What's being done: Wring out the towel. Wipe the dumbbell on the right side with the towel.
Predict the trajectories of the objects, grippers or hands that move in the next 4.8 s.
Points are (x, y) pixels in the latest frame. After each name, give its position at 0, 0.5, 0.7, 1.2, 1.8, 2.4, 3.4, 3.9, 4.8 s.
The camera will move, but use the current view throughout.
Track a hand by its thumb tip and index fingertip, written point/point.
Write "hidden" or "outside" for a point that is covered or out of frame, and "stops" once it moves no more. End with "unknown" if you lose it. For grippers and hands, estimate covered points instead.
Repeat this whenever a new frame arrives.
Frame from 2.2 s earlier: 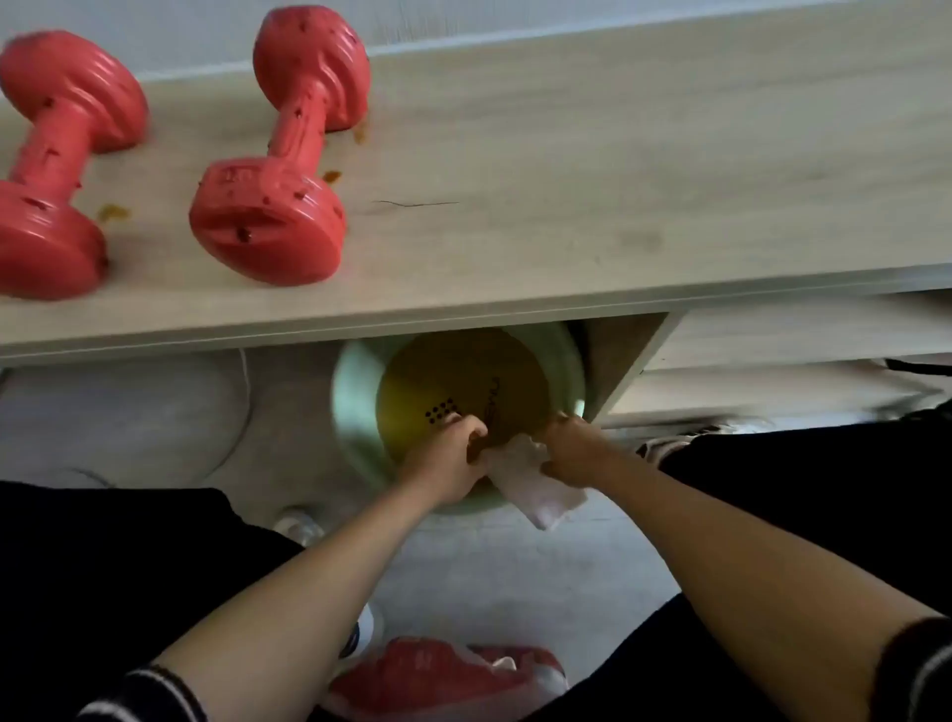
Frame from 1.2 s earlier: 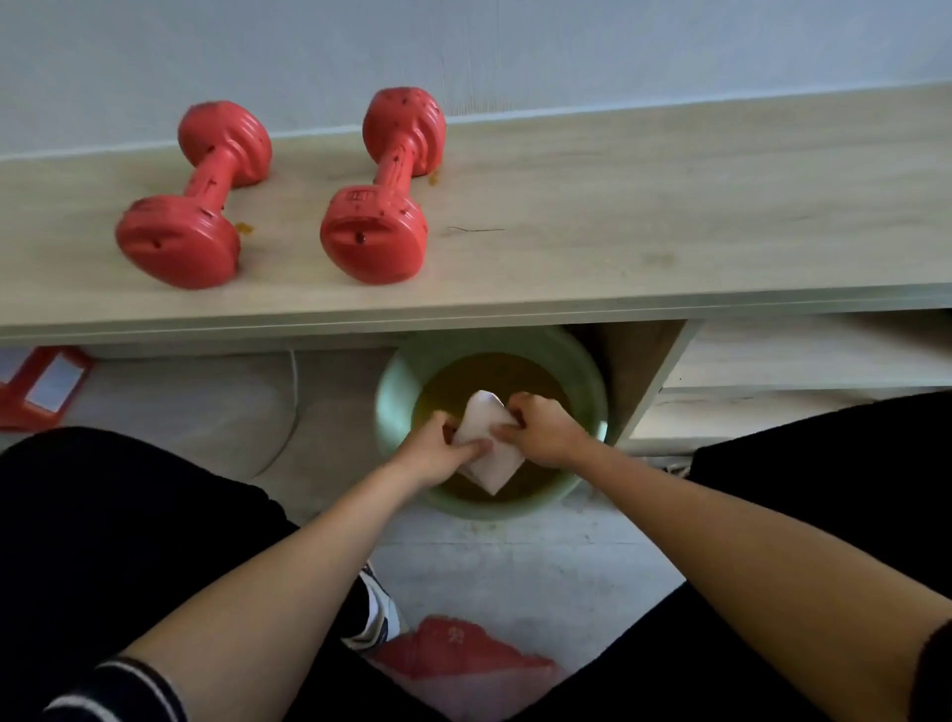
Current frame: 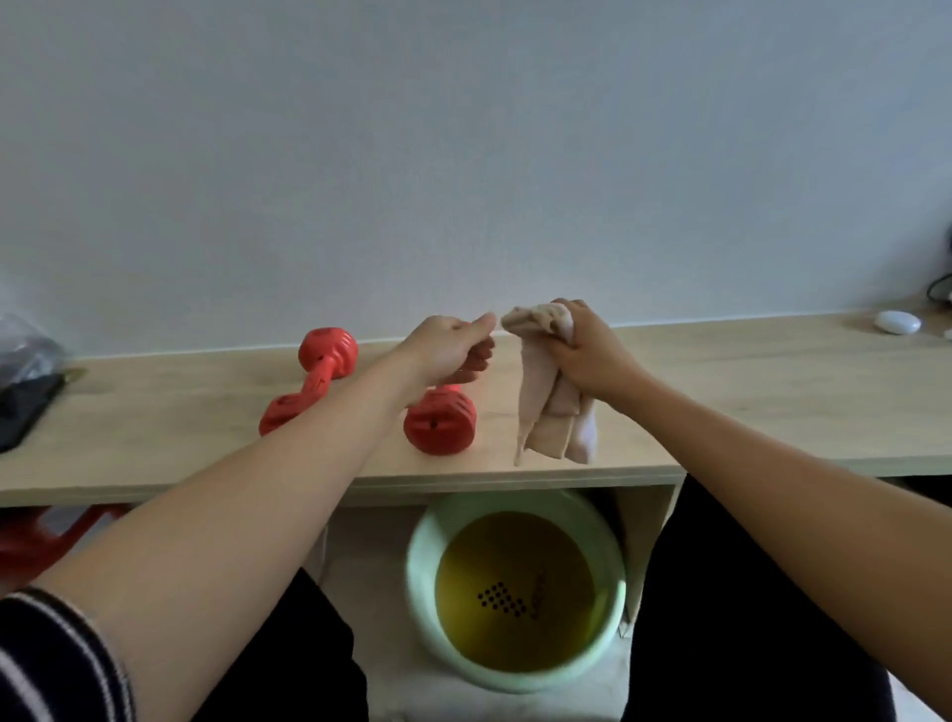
small white towel: (552, 387) (524, 386) (516, 387) (482, 396) (475, 407) (483, 394) stops
left hand: (496, 317)/(496, 349) (478, 417)/(452, 418) (456, 416)/(439, 409) (445, 411)/(394, 390) (443, 409)/(392, 388) (448, 408)/(397, 387) (457, 407)/(404, 390) (459, 411)/(410, 378) (444, 401)/(414, 395)
right hand: (546, 336)/(531, 323) (484, 340)/(503, 345) (482, 338)/(494, 344) (452, 370)/(434, 344) (444, 374)/(425, 373) (458, 360)/(432, 360) (464, 360)/(439, 357) (461, 353)/(445, 347) (451, 361)/(437, 361)

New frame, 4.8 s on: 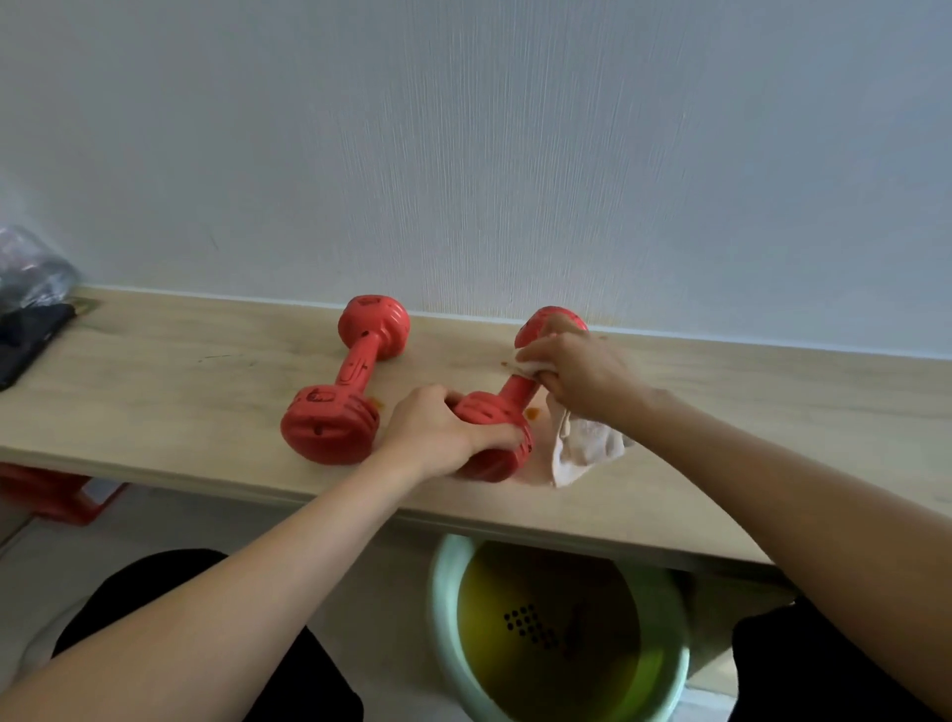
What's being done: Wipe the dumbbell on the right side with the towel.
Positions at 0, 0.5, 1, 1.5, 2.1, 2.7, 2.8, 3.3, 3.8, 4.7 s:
small white towel: (576, 426) (571, 454) (580, 427) (579, 430) (581, 427) (575, 456) (587, 432) (589, 431) (596, 447) (588, 434)
left hand: (534, 438)/(483, 411) (526, 424)/(494, 421) (540, 444)/(480, 374) (530, 440)/(468, 388) (518, 428)/(463, 392) (534, 442)/(479, 416) (532, 439)/(477, 414) (536, 436)/(480, 410) (528, 453)/(472, 387) (534, 453)/(476, 391)
right hand: (534, 368)/(515, 363) (531, 393)/(513, 393) (549, 369)/(543, 372) (548, 370)/(534, 372) (550, 360)/(535, 360) (538, 387)/(524, 393) (556, 369)/(541, 374) (565, 368)/(548, 369) (546, 386)/(537, 390) (564, 371)/(544, 370)

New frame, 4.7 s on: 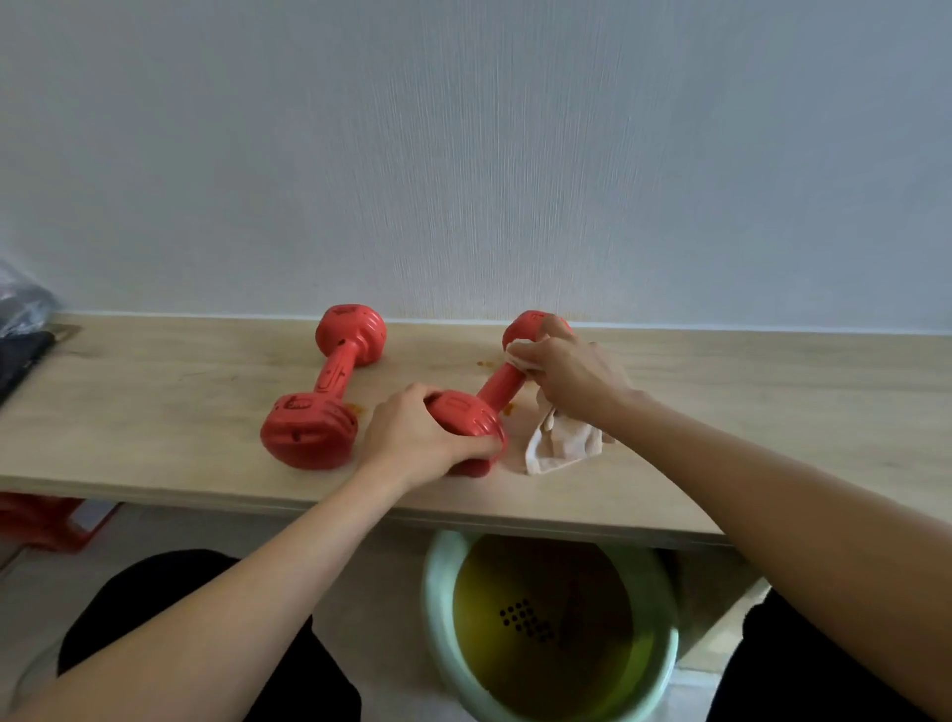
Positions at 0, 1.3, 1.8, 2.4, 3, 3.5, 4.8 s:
small white towel: (559, 424) (547, 432) (550, 437) (603, 422) (649, 403) (609, 353) (592, 347)
red dumbbell: (501, 387) (492, 390) (493, 393) (506, 396) (510, 403) (498, 353) (505, 355)
left hand: (505, 444)/(449, 390) (498, 424)/(461, 427) (498, 430)/(460, 429) (521, 363)/(497, 379) (552, 386)/(552, 389) (536, 304)/(533, 303) (530, 303)/(526, 313)
right hand: (533, 365)/(515, 366) (513, 374)/(491, 365) (506, 367)/(495, 365) (548, 355)/(545, 367) (602, 331)/(585, 326) (596, 286)/(576, 253) (589, 250)/(583, 259)

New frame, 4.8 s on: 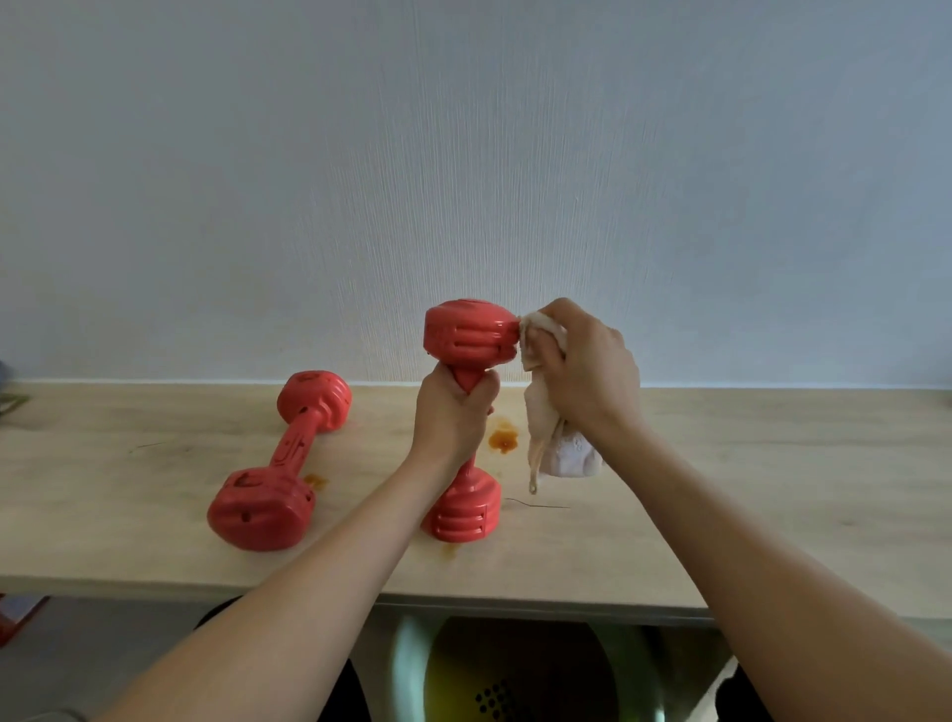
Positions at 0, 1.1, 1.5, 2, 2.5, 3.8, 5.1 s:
small white towel: (549, 417) (547, 431) (551, 434) (539, 435) (546, 434) (538, 439) (504, 461)
red dumbbell: (466, 424) (461, 420) (463, 422) (457, 422) (465, 421) (447, 430) (446, 427)
right hand: (541, 323)/(536, 331) (529, 331)/(528, 339) (535, 333)/(531, 340) (520, 332)/(508, 347) (523, 337)/(529, 338) (513, 348)/(497, 346) (507, 391)/(496, 378)

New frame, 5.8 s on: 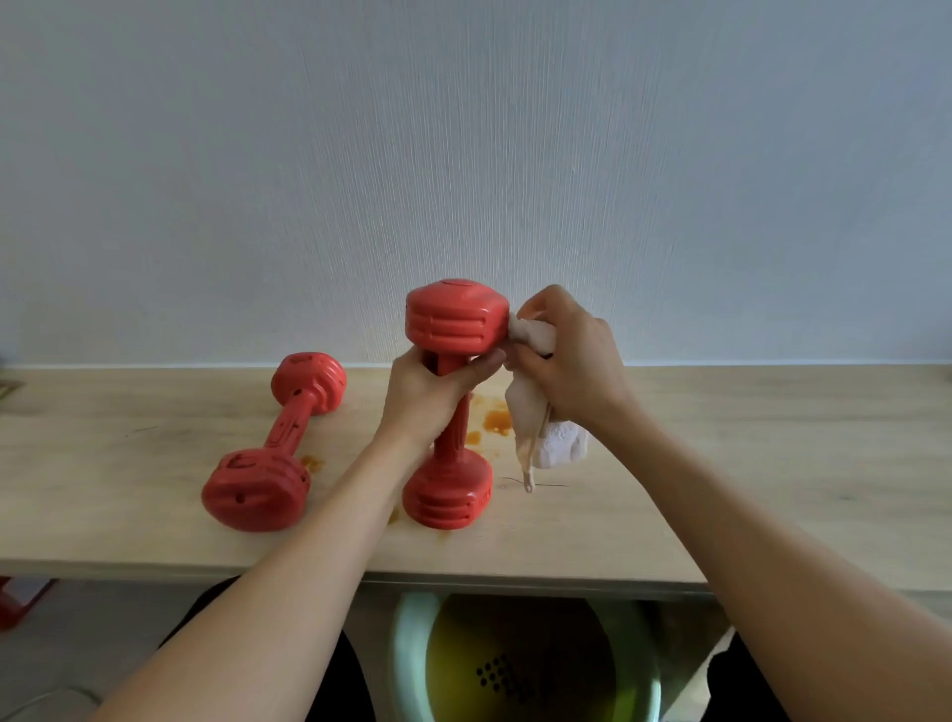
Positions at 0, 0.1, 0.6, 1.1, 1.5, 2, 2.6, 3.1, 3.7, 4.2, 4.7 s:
small white towel: (534, 411) (533, 412) (515, 426) (503, 419) (510, 418) (535, 391) (517, 423) (506, 416) (532, 387) (502, 428) (502, 418)
left hand: (502, 355)/(483, 356) (489, 353)/(470, 357) (475, 356)/(462, 356) (478, 352)/(467, 355) (482, 354)/(473, 357) (481, 364)/(480, 377) (470, 356)/(465, 369) (470, 362)/(467, 371) (486, 366)/(475, 380) (466, 361)/(461, 373) (466, 363)/(464, 375)
right hand: (502, 338)/(516, 319) (499, 334)/(513, 323) (499, 325)/(503, 330) (489, 320)/(498, 321) (495, 319)/(503, 323) (527, 313)/(516, 317) (502, 327)/(497, 326) (493, 317)/(493, 319) (531, 293)/(524, 303) (492, 338)/(488, 344) (491, 326)/(491, 332)

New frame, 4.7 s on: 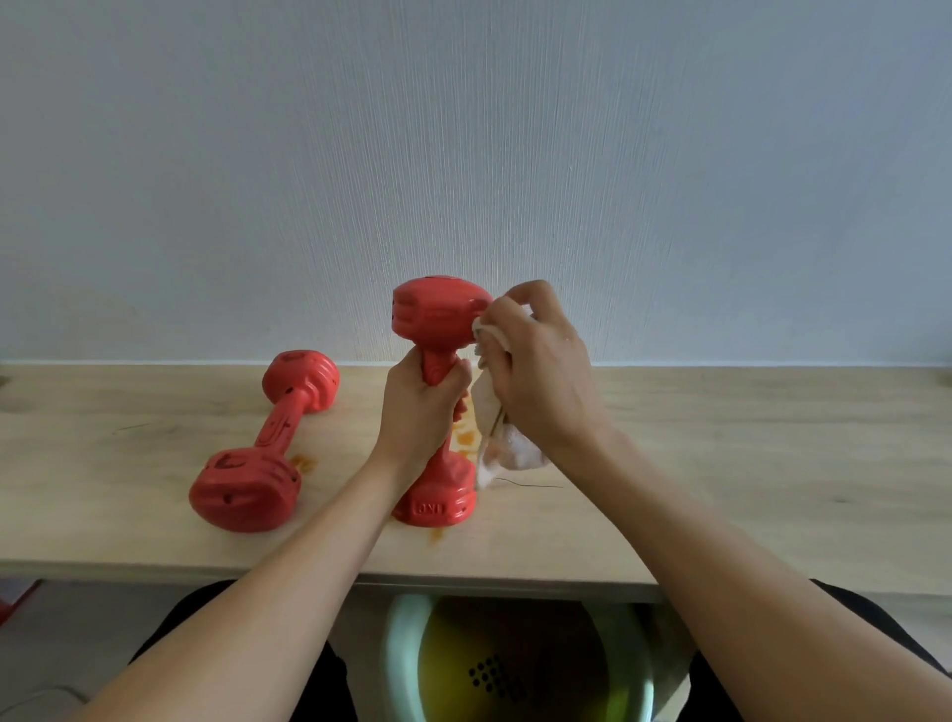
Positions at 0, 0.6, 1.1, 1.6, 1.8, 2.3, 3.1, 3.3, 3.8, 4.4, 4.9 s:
small white towel: (495, 418) (505, 401) (504, 398) (542, 398) (540, 393) (515, 407) (517, 397) (512, 404) (518, 403) (499, 408) (524, 399)
red dumbbell: (437, 405) (443, 404) (439, 406) (459, 414) (450, 410) (443, 405) (442, 408) (444, 409) (439, 409) (436, 406) (446, 411)
left hand: (460, 362)/(458, 375) (466, 364)/(462, 376) (464, 363)/(462, 377) (504, 379)/(492, 392) (491, 361)/(473, 351) (471, 347)/(466, 365) (466, 352)/(465, 378) (468, 351)/(466, 378) (466, 353)/(464, 381) (460, 354)/(459, 375) (483, 371)/(473, 401)
right hand: (485, 325)/(485, 331) (495, 307)/(499, 311) (504, 320)/(503, 318) (536, 332)/(533, 308) (529, 334)/(523, 310) (493, 320)/(500, 324) (511, 316)/(519, 319) (504, 319)/(512, 324) (509, 325)/(505, 331) (482, 324)/(489, 323) (522, 331)/(518, 326)

